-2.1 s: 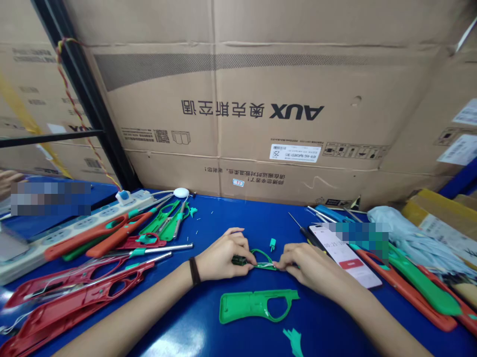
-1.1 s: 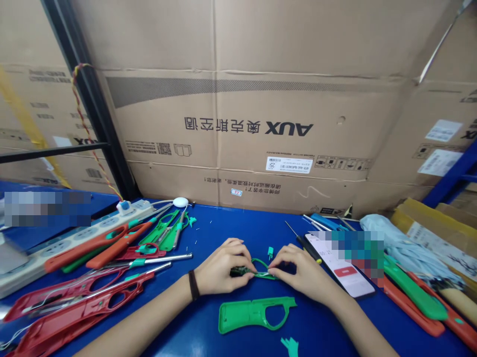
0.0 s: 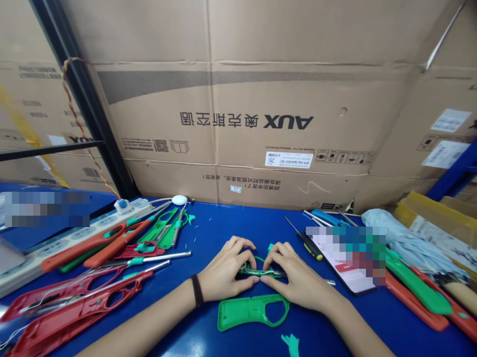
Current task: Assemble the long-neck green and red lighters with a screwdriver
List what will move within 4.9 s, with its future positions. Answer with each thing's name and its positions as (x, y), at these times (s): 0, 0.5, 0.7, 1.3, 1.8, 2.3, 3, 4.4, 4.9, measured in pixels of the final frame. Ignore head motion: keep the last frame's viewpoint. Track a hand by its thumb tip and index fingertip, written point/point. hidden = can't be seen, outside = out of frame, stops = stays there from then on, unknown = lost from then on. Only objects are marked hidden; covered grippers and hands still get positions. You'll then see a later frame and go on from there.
left hand: (256, 279)/(256, 269) (258, 278)/(257, 271) (258, 278)/(258, 273) (257, 279)/(257, 280) (256, 277)/(264, 277) (257, 278)/(265, 277) (251, 271)/(261, 271) (250, 270)/(257, 269) (254, 263)/(262, 262)
right hand: (265, 277)/(266, 274) (265, 275)/(267, 274) (268, 278)/(268, 278) (273, 278)/(272, 274) (275, 276)/(274, 277) (284, 273)/(283, 270) (280, 274)/(282, 279) (279, 268)/(276, 274) (276, 255)/(263, 245)

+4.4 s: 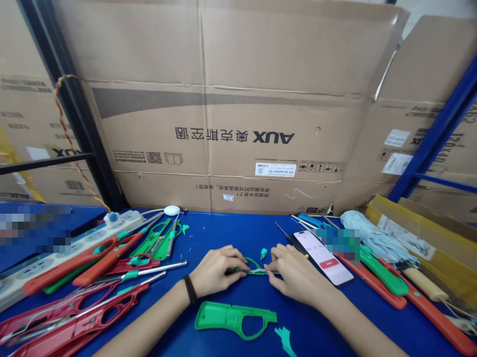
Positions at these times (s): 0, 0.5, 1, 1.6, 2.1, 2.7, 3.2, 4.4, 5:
small teal plastic trigger: (263, 253) (263, 254) (258, 251) (265, 245) (265, 248) (245, 267) (242, 263) (248, 267) (249, 267)
left hand: (245, 274)/(251, 272) (248, 266)/(256, 265) (239, 271)/(245, 259) (235, 279)/(243, 262) (234, 275)/(243, 263) (237, 269)/(241, 268) (234, 263)/(235, 265) (240, 275)/(246, 279) (239, 274)/(245, 278)
right hand: (272, 269)/(269, 276) (268, 258)/(256, 249) (257, 252)/(250, 246) (260, 252)/(259, 242) (258, 249)/(256, 245) (243, 263)/(237, 253) (251, 267)/(249, 270) (259, 272)/(257, 276) (258, 268)/(256, 273)

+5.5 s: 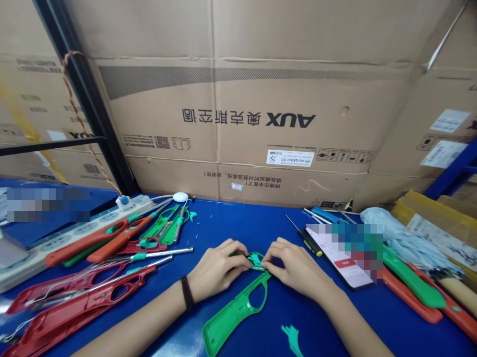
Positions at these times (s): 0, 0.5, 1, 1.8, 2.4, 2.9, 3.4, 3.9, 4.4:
left hand: (246, 266)/(249, 270) (246, 267)/(249, 272) (247, 268)/(255, 267) (245, 267)/(258, 269) (245, 267)/(259, 269) (246, 267)/(260, 270) (246, 267)/(254, 270) (247, 269)/(255, 252) (248, 271)/(256, 264)

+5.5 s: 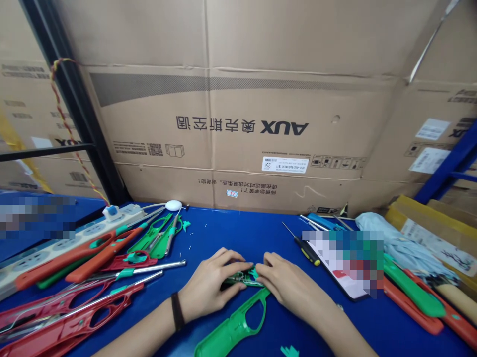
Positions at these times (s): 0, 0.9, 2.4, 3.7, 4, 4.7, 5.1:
right hand: (262, 277)/(263, 282) (264, 277)/(265, 286) (260, 275)/(258, 283) (256, 274)/(256, 276) (258, 277)/(256, 277) (279, 278)/(276, 277) (281, 275)/(277, 285)

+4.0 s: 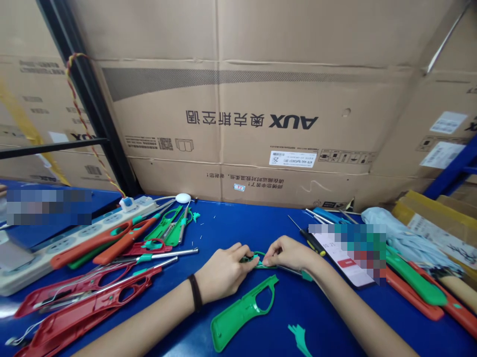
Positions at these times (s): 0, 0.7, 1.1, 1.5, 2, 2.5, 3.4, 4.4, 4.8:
green lighter body with metal neck: (260, 264) (265, 263) (263, 262) (262, 260) (262, 260) (262, 260) (254, 261) stops
green lighter shell cover: (242, 311) (242, 311) (242, 311) (242, 311) (242, 311) (242, 311) (248, 251) (241, 253) (245, 255)
left hand: (250, 268)/(261, 263) (249, 264)/(262, 261) (247, 264)/(261, 260) (247, 261)/(259, 258) (246, 263)/(260, 257) (251, 269)/(261, 263) (249, 246)/(248, 237) (233, 270)/(238, 247) (233, 264)/(238, 246)
right hand: (265, 265)/(264, 265) (286, 266)/(283, 265) (287, 264)/(283, 272) (284, 263)/(281, 272) (281, 266)/(279, 274) (277, 248)/(277, 254) (266, 257)/(259, 250) (263, 263)/(262, 261) (265, 265)/(264, 262)

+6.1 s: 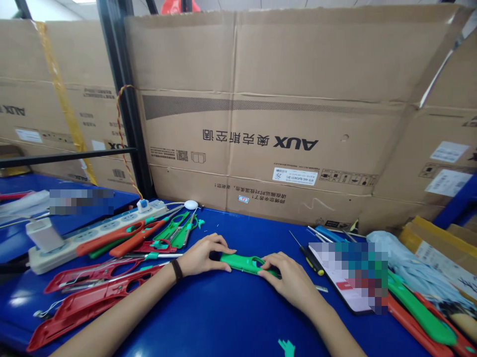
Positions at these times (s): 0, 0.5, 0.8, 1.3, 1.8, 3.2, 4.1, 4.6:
green lighter body with metal neck: (250, 270) (252, 268) (253, 270) (253, 269) (251, 265) (249, 262) (270, 290) (271, 297)
green lighter shell cover: (244, 263) (246, 261) (247, 264) (247, 263) (246, 260) (243, 258) (264, 293) (267, 299)
left hand: (232, 271)/(238, 252) (233, 266)/(240, 250) (234, 269)/(242, 252) (234, 269)/(242, 253) (232, 266)/(240, 249) (234, 261)/(238, 250) (267, 306)/(254, 308) (278, 316)/(283, 312)
right hand: (261, 271)/(264, 274) (264, 269)/(267, 271) (267, 273)/(268, 276) (267, 270)/(266, 274) (266, 266)/(265, 269) (260, 267)/(253, 256) (278, 263)/(277, 284) (279, 271)/(271, 291)

